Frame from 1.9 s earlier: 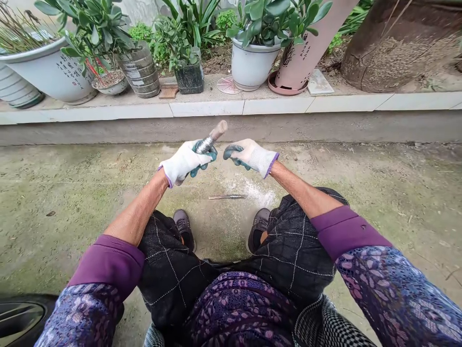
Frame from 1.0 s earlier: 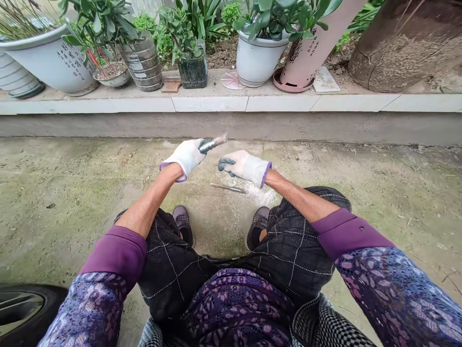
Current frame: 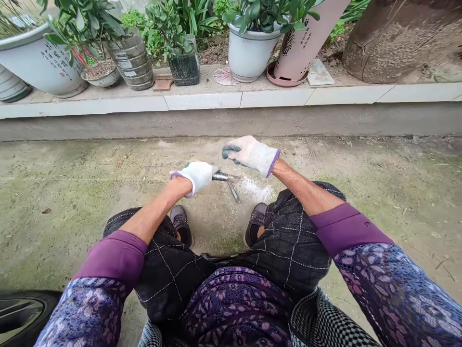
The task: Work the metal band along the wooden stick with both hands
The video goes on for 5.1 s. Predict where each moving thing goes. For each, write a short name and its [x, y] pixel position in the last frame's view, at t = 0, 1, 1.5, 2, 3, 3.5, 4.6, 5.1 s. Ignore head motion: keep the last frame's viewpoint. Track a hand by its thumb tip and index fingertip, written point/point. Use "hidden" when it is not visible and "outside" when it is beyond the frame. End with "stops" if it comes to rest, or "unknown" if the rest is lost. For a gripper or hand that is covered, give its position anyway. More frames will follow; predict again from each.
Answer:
thick wooden stick with metal band: [219, 176] [214, 148] [221, 168] [208, 154] [218, 163] [211, 167] [207, 145] [217, 168]
thin stick wrapped with wire: [232, 190] [234, 187] [234, 188] [238, 189] [239, 191] [238, 195] [237, 201] [235, 204]
left hand: [209, 175]/[211, 175] [219, 161]/[220, 157] [215, 174]/[216, 174] [205, 159]/[206, 157] [215, 169]/[216, 168] [202, 167]/[205, 167] [210, 157]/[213, 153] [210, 174]/[212, 173]
right hand: [228, 155]/[225, 160] [230, 152]/[226, 155] [230, 155]/[226, 158] [222, 166]/[217, 169] [230, 150]/[226, 151] [221, 163]/[218, 165] [222, 159]/[218, 162] [227, 156]/[224, 159]

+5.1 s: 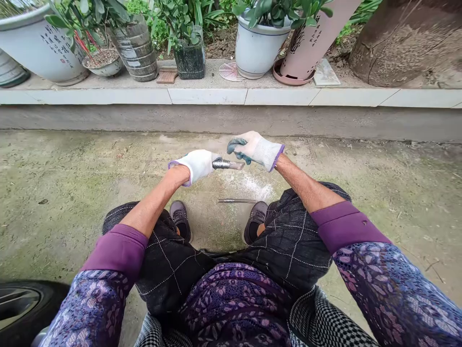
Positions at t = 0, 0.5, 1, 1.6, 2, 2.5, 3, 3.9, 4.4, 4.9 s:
thick wooden stick with metal band: [220, 164] [210, 153] [207, 138] [219, 152] [211, 160] [207, 135] [223, 167] [221, 152] [218, 164] [196, 125]
thin stick wrapped with wire: [238, 200] [236, 199] [234, 200] [234, 201] [233, 199] [232, 201] [230, 203] [230, 199] [226, 200] [223, 197]
left hand: [213, 169]/[216, 169] [210, 160]/[210, 161] [212, 152]/[214, 148] [218, 163]/[220, 161] [205, 163]/[207, 162] [211, 149]/[214, 145] [218, 169]/[220, 170] [219, 159]/[220, 158] [210, 163]/[212, 163] [201, 141]/[204, 137]
right hand: [232, 152]/[228, 155] [223, 164]/[218, 165] [225, 159]/[220, 163] [230, 150]/[227, 152] [225, 164]/[221, 165] [224, 161]/[220, 163] [232, 154]/[227, 156] [231, 150]/[227, 151] [230, 159]/[225, 160] [221, 163]/[217, 166]

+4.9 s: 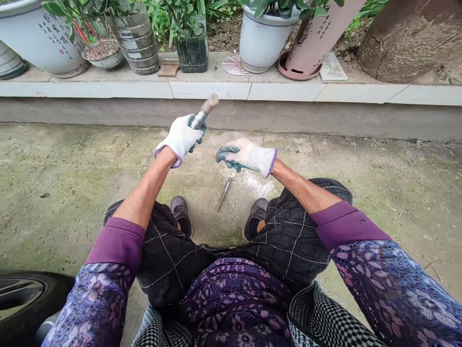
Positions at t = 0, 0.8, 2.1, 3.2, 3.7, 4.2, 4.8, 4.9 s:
thick wooden stick with metal band: [198, 120] [213, 154] [208, 133] [223, 151] [218, 164] [213, 141] [219, 144] [214, 139]
thin stick wrapped with wire: [224, 193] [224, 193] [221, 187] [220, 188] [234, 186] [235, 185] [226, 192] [226, 193]
left hand: [203, 136]/[206, 132] [204, 154]/[206, 154] [207, 144]/[209, 142] [219, 162]/[220, 163] [209, 161]/[210, 163] [210, 148]/[211, 147] [217, 150]/[217, 150] [210, 146]/[209, 146]
right hand: [223, 159]/[219, 162] [228, 157]/[223, 160] [225, 160]/[221, 162] [233, 145]/[232, 148] [230, 157]/[226, 160] [223, 162]/[221, 164] [228, 154]/[224, 156] [223, 161]/[220, 163]

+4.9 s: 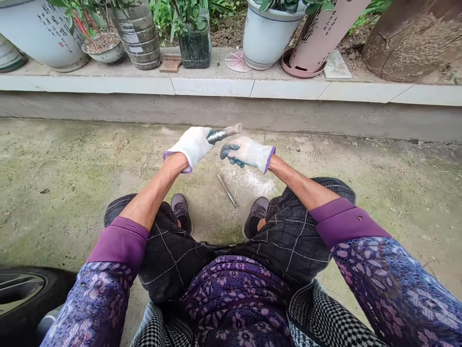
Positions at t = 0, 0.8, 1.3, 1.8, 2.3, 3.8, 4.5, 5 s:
thick wooden stick with metal band: [216, 136] [216, 132] [208, 148] [230, 127] [244, 133] [217, 166] [222, 154] [222, 146]
thin stick wrapped with wire: [227, 191] [235, 181] [236, 183] [243, 186] [247, 190] [232, 179] [240, 182] [239, 182]
left hand: [212, 143]/[211, 143] [224, 148]/[223, 145] [208, 159]/[209, 150] [235, 142]/[229, 142] [252, 156]/[251, 162] [203, 166]/[205, 166] [205, 159]/[206, 157] [221, 170]/[222, 167]
right hand: [225, 158]/[222, 160] [229, 147]/[226, 150] [223, 159]/[221, 163] [239, 134]/[249, 136] [245, 121]/[248, 126] [241, 148]/[234, 150] [241, 151]/[233, 152] [223, 152]/[230, 154]

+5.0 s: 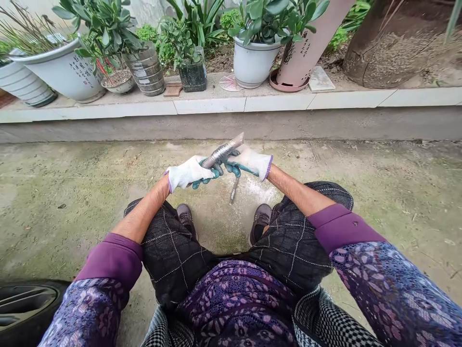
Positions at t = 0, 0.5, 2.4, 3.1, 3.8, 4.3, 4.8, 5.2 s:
thick wooden stick with metal band: [217, 156] [209, 147] [211, 139] [218, 131] [221, 140] [224, 165] [216, 135] [227, 162]
thin stick wrapped with wire: [235, 188] [235, 189] [245, 184] [242, 177] [246, 175] [250, 183] [247, 179] [251, 183]
left hand: [218, 178]/[220, 175] [212, 162]/[212, 164] [211, 159]/[213, 155] [217, 150]/[220, 147] [218, 159]/[222, 155] [211, 167]/[212, 169] [213, 154]/[216, 151] [216, 169]/[219, 169]
right hand: [219, 161]/[225, 163] [219, 166]/[217, 169] [232, 140]/[229, 142] [235, 147]/[232, 150] [234, 146]/[230, 149] [236, 158]/[233, 159] [225, 158]/[225, 158] [240, 142]/[236, 145]

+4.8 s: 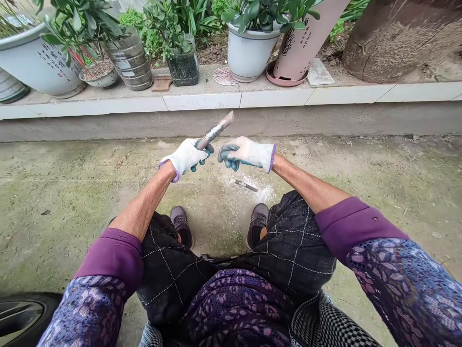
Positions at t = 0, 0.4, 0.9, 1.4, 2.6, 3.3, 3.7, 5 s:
thick wooden stick with metal band: [210, 136] [223, 165] [213, 169] [210, 138] [214, 137] [214, 146] [205, 162] [211, 174]
thin stick wrapped with wire: [245, 185] [249, 188] [240, 192] [234, 192] [226, 195] [230, 194] [220, 198] [233, 189]
left hand: [207, 157]/[211, 153] [211, 173]/[214, 172] [200, 171]/[200, 171] [209, 158]/[212, 155] [209, 156]/[212, 151] [206, 164]/[212, 160] [195, 166]/[195, 167] [201, 176]/[202, 176]
right hand: [221, 162]/[221, 162] [236, 144]/[232, 147] [223, 165]/[220, 166] [221, 165]/[217, 168] [224, 157]/[219, 160] [223, 161]/[218, 164] [222, 163]/[217, 166] [227, 160]/[222, 160]

